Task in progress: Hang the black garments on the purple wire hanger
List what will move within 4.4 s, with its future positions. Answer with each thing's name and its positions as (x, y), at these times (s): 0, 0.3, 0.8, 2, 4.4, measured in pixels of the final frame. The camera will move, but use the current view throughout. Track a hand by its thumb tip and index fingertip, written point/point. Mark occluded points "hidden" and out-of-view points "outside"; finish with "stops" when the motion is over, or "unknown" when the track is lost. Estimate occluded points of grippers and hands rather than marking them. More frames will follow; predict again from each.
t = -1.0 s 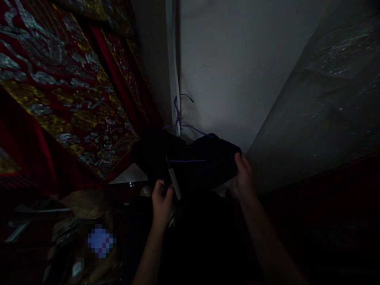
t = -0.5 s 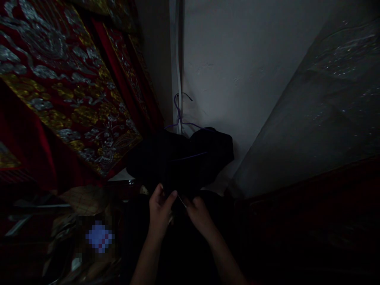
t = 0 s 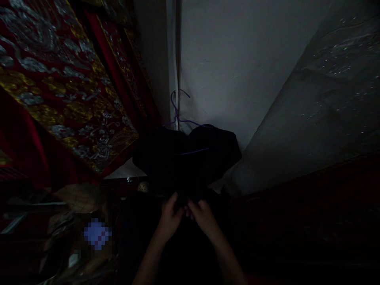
black garment: (185, 170) (179, 169) (179, 171) (181, 172) (175, 174)
left hand: (184, 207)/(184, 199) (181, 203)/(183, 205) (180, 203)/(183, 202) (174, 151)/(176, 148) unknown
right hand: (185, 196)/(187, 214) (182, 199)/(185, 209) (180, 194)/(183, 201) (179, 149)/(180, 157) (188, 179)/(189, 186)

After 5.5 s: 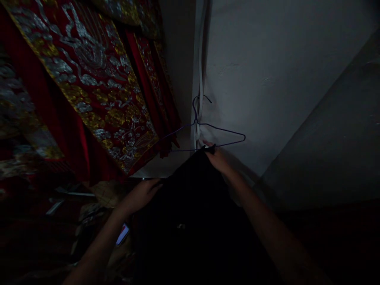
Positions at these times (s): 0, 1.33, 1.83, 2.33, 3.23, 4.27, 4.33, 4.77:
black garment: (190, 194) (218, 181) (220, 176) (196, 189) (196, 178) (194, 169) stops
purple wire hanger: (197, 129) (198, 126) (196, 121) (179, 155) (216, 139) (204, 125) stops
left hand: (163, 186)/(166, 189) (168, 139)/(171, 137) (174, 134)/(174, 131) (184, 156)/(186, 161) (179, 164)/(190, 169) (180, 191)/(180, 188) (180, 191)/(180, 188) (175, 191)/(159, 185)

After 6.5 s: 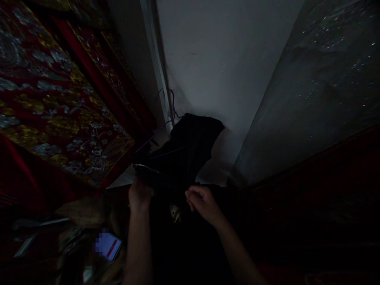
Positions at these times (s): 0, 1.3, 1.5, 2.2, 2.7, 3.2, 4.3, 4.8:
black garment: (181, 162) (184, 190) (185, 182) (193, 170) (195, 168) (213, 163) (178, 202) (181, 182)
purple wire hanger: (173, 120) (173, 120) (182, 125) (177, 123) (175, 123) (186, 108) (132, 168) (167, 121)
right hand: (185, 191)/(189, 203) (197, 148)/(199, 152) (206, 149)/(208, 153) (225, 129)/(224, 133) (237, 126)/(222, 135) unknown

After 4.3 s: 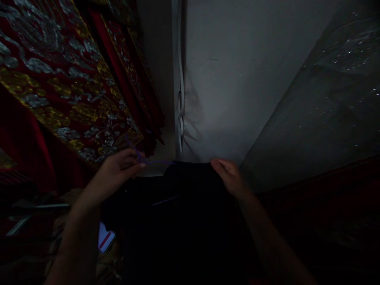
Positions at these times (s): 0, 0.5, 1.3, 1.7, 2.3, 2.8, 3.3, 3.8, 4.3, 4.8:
black garment: (184, 202) (187, 183) (190, 164) (185, 164) (182, 165) (188, 169) (177, 169) (190, 209) (198, 208) (187, 183)
purple wire hanger: (142, 162) (183, 120) stops
left hand: (147, 164)/(145, 159) (178, 175)/(182, 157) (186, 198)/(177, 182) (186, 198)/(174, 180) (185, 199)/(187, 199) (184, 148)/(187, 144) (126, 153)/(131, 155) (177, 176)/(180, 179) (187, 185)/(187, 179) (142, 181)/(145, 176)

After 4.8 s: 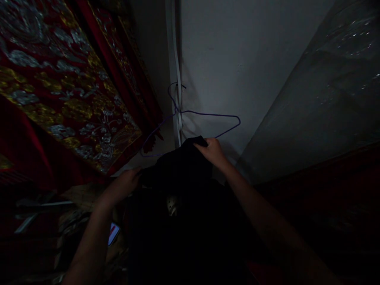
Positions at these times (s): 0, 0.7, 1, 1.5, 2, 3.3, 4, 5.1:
black garment: (187, 178) (185, 176) (191, 161) (199, 167) (201, 161) (181, 162) (184, 154) (185, 159)
purple wire hanger: (180, 120) (181, 120) (178, 115) (177, 115) (176, 113) (185, 124) (183, 106) (185, 113)
left hand: (142, 177)/(145, 173) (153, 129)/(156, 132) (153, 128)/(155, 128) (149, 125)/(150, 124) (151, 127)/(154, 126) unknown
right hand: (194, 145)/(198, 150) (190, 149)/(191, 155) (221, 130)/(222, 122) unknown

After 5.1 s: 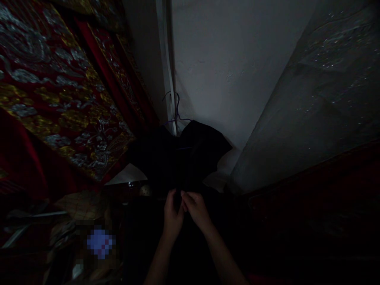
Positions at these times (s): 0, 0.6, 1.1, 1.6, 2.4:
black garment: (180, 165) (179, 167) (182, 171) (183, 166) (195, 194)
left hand: (180, 200)/(176, 196) (177, 182)/(177, 179) (169, 143)/(170, 143) (150, 172)/(150, 176) (177, 197)/(177, 196)
right hand: (181, 191)/(183, 205) (180, 136)/(181, 147) (180, 149)/(179, 160) (185, 183)/(187, 195) (197, 147)/(190, 144)

